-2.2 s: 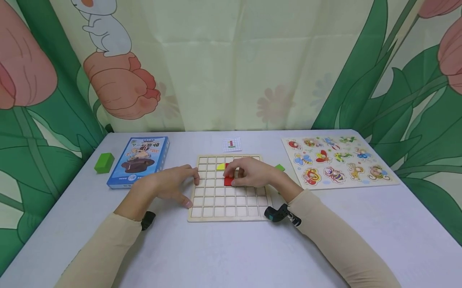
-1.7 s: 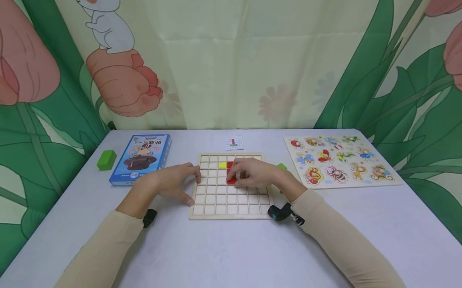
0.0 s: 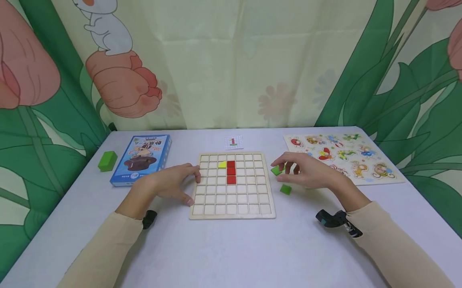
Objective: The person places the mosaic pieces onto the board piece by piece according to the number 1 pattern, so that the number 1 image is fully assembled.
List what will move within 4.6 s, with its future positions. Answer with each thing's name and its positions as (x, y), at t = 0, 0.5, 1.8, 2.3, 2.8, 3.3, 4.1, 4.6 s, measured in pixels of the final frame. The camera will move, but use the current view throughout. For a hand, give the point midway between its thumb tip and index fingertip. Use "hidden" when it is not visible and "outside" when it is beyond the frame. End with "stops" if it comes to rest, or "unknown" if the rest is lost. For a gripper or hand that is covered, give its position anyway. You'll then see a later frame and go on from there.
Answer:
green square mosaic tile: (286, 190) (286, 190) (286, 190) (286, 190) (284, 183) (276, 176) (255, 170) (243, 170)
right hand: (278, 174) (286, 180) (286, 191) (288, 191) (287, 183) (279, 177) (257, 172) (245, 172)

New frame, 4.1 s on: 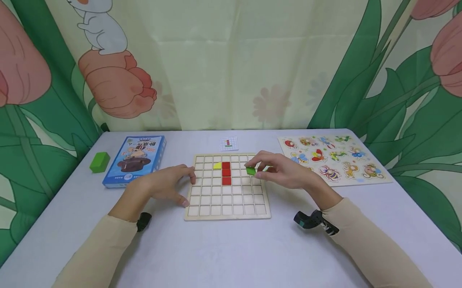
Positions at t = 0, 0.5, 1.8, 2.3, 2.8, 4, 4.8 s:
green square mosaic tile: (251, 170) (239, 170) (217, 189) stops
right hand: (253, 172) (241, 172) (218, 190) (216, 191) (217, 185) (248, 173) (269, 168)

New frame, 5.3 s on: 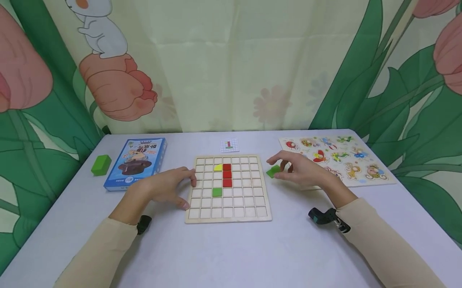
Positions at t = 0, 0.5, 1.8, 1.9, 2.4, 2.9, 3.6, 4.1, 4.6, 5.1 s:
green square mosaic tile: (271, 173) (272, 173) (266, 168) (266, 167) (259, 164) (251, 166) (238, 172) (231, 181) (228, 189) (228, 191)
right hand: (275, 171) (274, 174) (268, 169) (268, 169) (261, 167) (251, 168) (238, 174) (231, 184) (227, 191) (227, 192)

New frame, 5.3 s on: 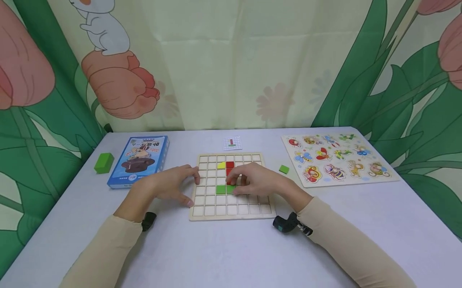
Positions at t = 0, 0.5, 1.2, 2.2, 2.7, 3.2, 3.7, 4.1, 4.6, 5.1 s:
green square mosaic tile: (284, 169) (284, 169) (284, 169) (284, 169) (284, 169) (283, 168) (283, 168) (279, 165) (273, 165) (265, 167)
right hand: (233, 191) (242, 186) (254, 179) (274, 171) (282, 169) (285, 169) (285, 169) (282, 167) (276, 167) (268, 168)

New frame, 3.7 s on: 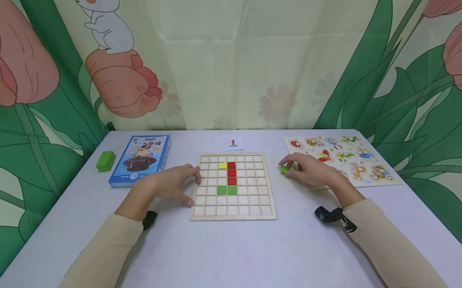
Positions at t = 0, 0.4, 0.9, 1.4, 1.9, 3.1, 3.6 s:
green square mosaic tile: (284, 170) (281, 166) (275, 167) (266, 168) (258, 174) (242, 187) (242, 190)
right hand: (286, 170) (283, 168) (278, 168) (269, 170) (260, 176) (242, 190) (243, 191)

